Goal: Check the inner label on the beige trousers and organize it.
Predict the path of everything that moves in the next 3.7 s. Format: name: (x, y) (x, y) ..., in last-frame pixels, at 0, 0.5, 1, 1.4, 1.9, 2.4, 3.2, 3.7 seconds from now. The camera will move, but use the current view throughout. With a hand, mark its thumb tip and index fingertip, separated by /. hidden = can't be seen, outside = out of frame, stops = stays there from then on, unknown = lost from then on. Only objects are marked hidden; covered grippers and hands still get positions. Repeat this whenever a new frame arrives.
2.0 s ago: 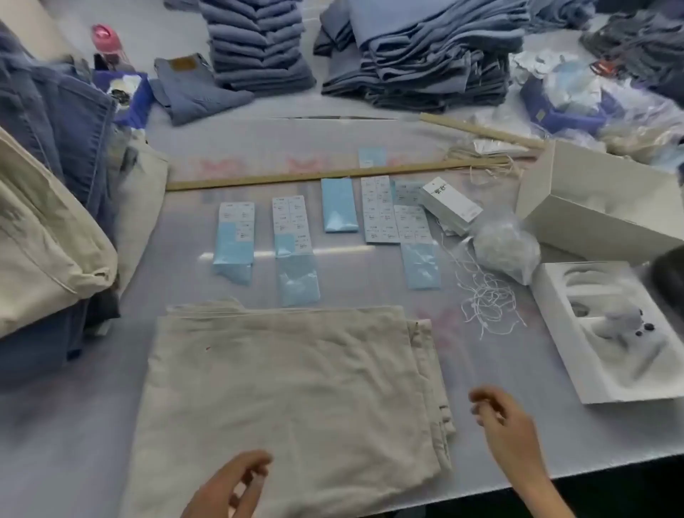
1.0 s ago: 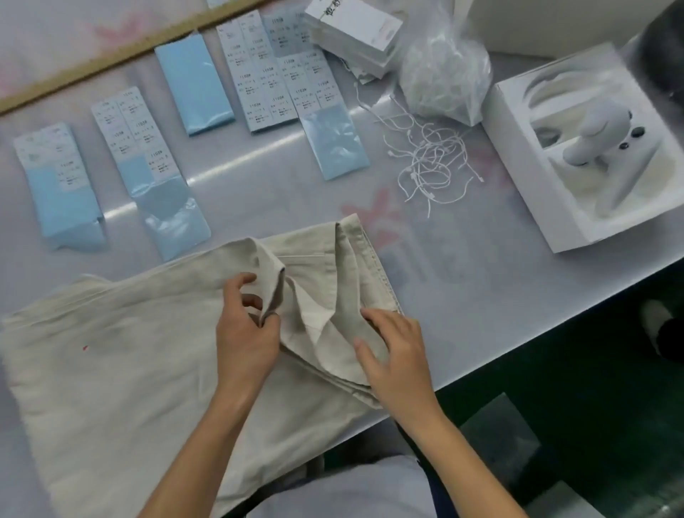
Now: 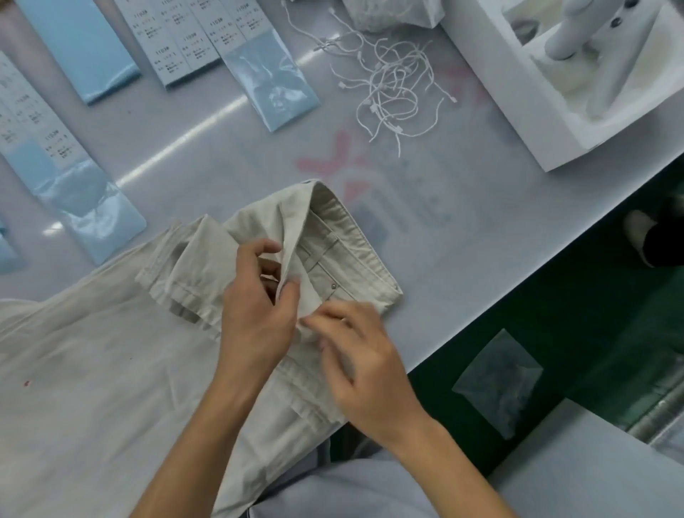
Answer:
beige trousers: (176, 358) (156, 363) (148, 366) (160, 368) (216, 333) (221, 327) (239, 307) (179, 384)
left hand: (296, 273)/(283, 248) (238, 285)/(265, 229) (286, 290)/(266, 298) (287, 285)/(275, 299) (291, 281)/(281, 292) (290, 283)/(281, 286) (290, 280)/(282, 289) (310, 281)/(307, 254)
right hand: (328, 333)/(312, 316) (336, 288)/(328, 283) (310, 357)/(293, 340) (332, 293)/(331, 298) (327, 307)/(337, 289) (351, 285)/(345, 282) (348, 290)/(343, 277) (320, 257)/(322, 282)

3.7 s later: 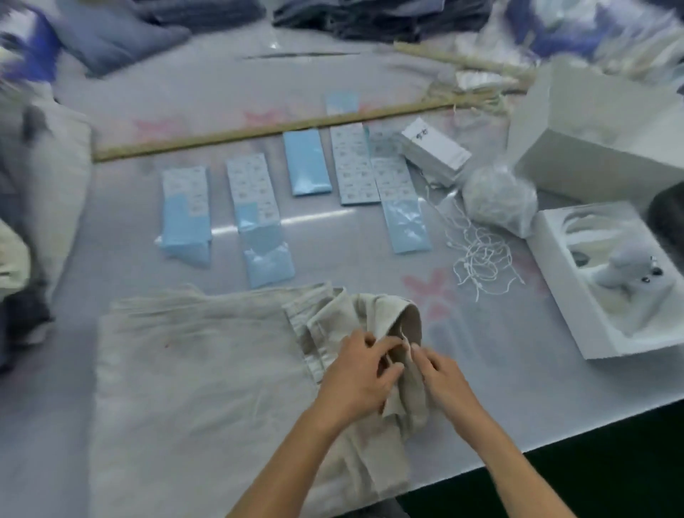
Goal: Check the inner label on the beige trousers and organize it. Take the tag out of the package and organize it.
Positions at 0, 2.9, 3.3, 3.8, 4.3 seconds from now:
beige trousers: (251, 401) (377, 284) stops

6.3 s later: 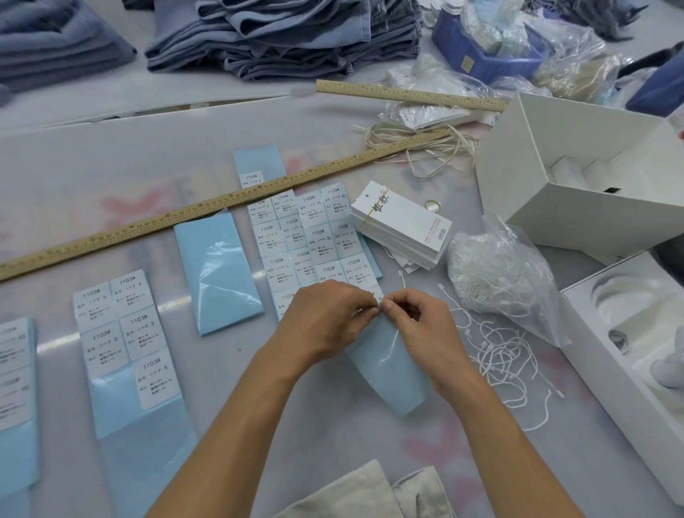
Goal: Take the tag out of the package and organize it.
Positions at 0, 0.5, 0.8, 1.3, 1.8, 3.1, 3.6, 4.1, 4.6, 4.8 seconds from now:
blue sheet of size stickers: (355, 288) (353, 289) (350, 292) (351, 308) (349, 323) (359, 317) stops
white XL size sticker: (371, 292) (371, 292) (371, 292) (364, 302) (364, 302) (341, 267) (396, 303) (408, 293) (381, 300) (369, 293)
left hand: (377, 303)/(376, 304) (373, 309)/(365, 311) (376, 317)/(372, 314) (373, 312)/(371, 311) (369, 313)/(371, 316) (324, 275)/(324, 274) (374, 308)/(377, 305) (378, 306)/(377, 293) (366, 301)/(365, 304) (357, 292)/(354, 300)
right hand: (383, 302)/(377, 307) (378, 308)/(374, 307) (382, 318)/(379, 316) (375, 308)/(372, 310) (376, 313)/(368, 320) (430, 302)/(431, 297) (405, 298)/(396, 310) (407, 302)/(409, 312) (382, 309)/(382, 314) (395, 305)/(389, 298)

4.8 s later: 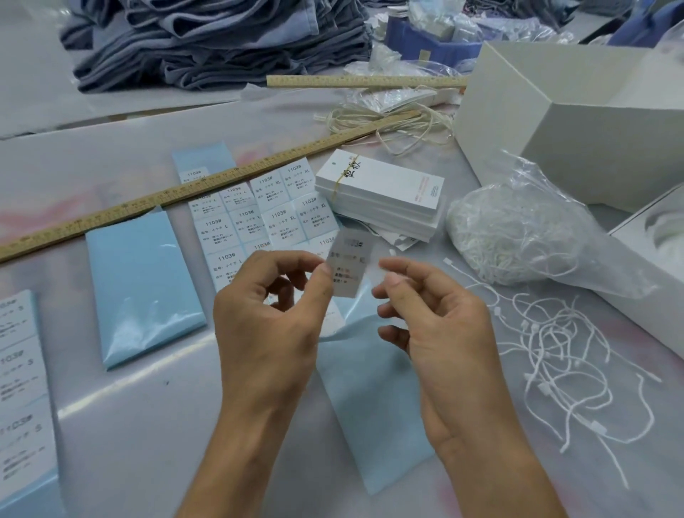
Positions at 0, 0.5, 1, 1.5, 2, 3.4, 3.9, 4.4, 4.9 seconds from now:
white XL size sticker: (348, 262) (319, 249) (319, 245) stops
banded stack of white hang tags: (379, 193) (379, 193) (372, 189) (369, 189) (367, 190) (365, 188) (361, 187) (361, 183) (355, 180)
white hang tag with black characters: (381, 179) (381, 179) (372, 172) (368, 169) (368, 170) (374, 172) (370, 172) (373, 171) (370, 163)
left hand: (330, 260)/(326, 270) (296, 253)/(292, 251) (295, 250)/(290, 247) (289, 247)/(288, 247) (299, 247)/(297, 249) (296, 250)/(294, 254) stops
right hand: (389, 274)/(379, 263) (402, 169)/(402, 134) (416, 199)/(403, 197) (423, 192)/(400, 177) (413, 191)/(398, 187) (446, 180)/(426, 181) (408, 176)/(411, 187) (419, 175)/(409, 181) (412, 137)/(410, 148)

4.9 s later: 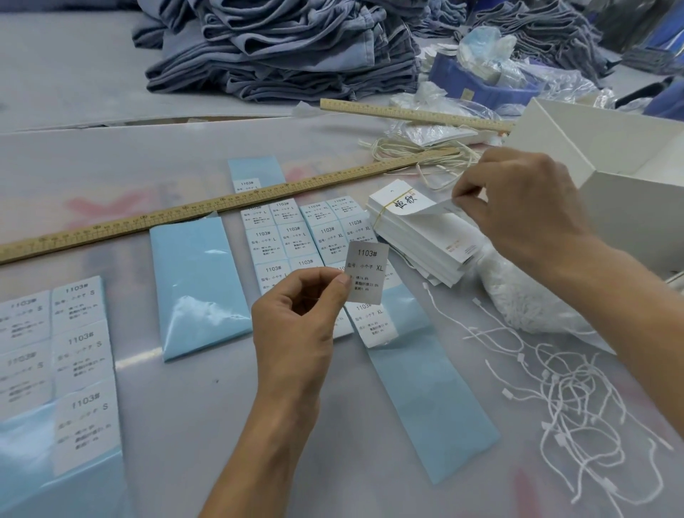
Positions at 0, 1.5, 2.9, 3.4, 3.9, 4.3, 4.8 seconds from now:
white XL size sticker: (366, 272) (358, 270) (383, 265) (401, 277) (409, 298) (408, 301) (393, 307)
white hang tag with black characters: (419, 203) (484, 192) (458, 259) (421, 287) (417, 280) (418, 284) (403, 290)
white hang tag with black characters: hidden (470, 239) hidden (586, 376) stops
left hand: (343, 277)/(345, 282) (337, 275)/(339, 279) (366, 284)/(366, 276) (388, 299)/(382, 288) (390, 305)/(388, 303) (391, 306)/(389, 307) (389, 289)/(381, 287)
right hand: (464, 188)/(460, 197) (520, 198)/(541, 160) (459, 325)/(471, 314) (426, 338)/(433, 324) (424, 336)/(413, 307) (421, 340)/(413, 310) (409, 345)/(399, 316)

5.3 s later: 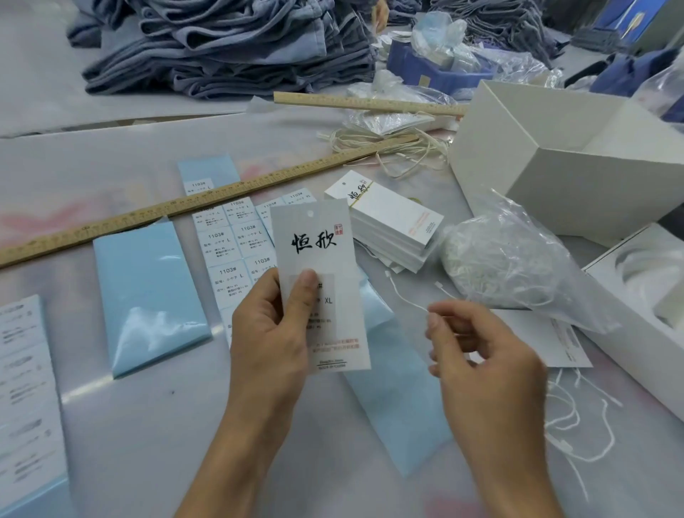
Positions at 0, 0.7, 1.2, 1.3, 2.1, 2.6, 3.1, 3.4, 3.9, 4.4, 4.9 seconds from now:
white XL size sticker: (312, 308) (330, 315) (346, 319) (344, 325) (349, 349) (329, 338) (319, 341) (331, 334) (342, 350) (353, 366) (348, 364)
white hang tag with black characters: (321, 286) (333, 305) (345, 305) (344, 316) (350, 337) (328, 324) (322, 322) (333, 309) (357, 341) (357, 352) (353, 352)
white tag string: (415, 302) (408, 277) (374, 290) (375, 297) (422, 306) (381, 312) (364, 299) (363, 290) (368, 286) (367, 289) (365, 299)
left hand: (308, 272)/(323, 274) (323, 290)/(325, 254) (361, 310)/(379, 276) (364, 315)/(379, 293) (371, 337)/(365, 339) (347, 314)/(346, 312) (331, 291)/(282, 213) (330, 282)/(335, 273) (339, 316)/(366, 269) (344, 301)/(366, 280) (328, 283)/(362, 290)
right hand: (423, 319)/(423, 314) (424, 242)/(425, 235) (386, 282)/(383, 268) (383, 288)/(380, 274) (478, 276)/(482, 266) (386, 308)/(387, 270) (371, 302)/(364, 299) (373, 294)/(363, 291) (378, 289)/(365, 286) (375, 293)/(361, 296) (369, 305)/(358, 308)

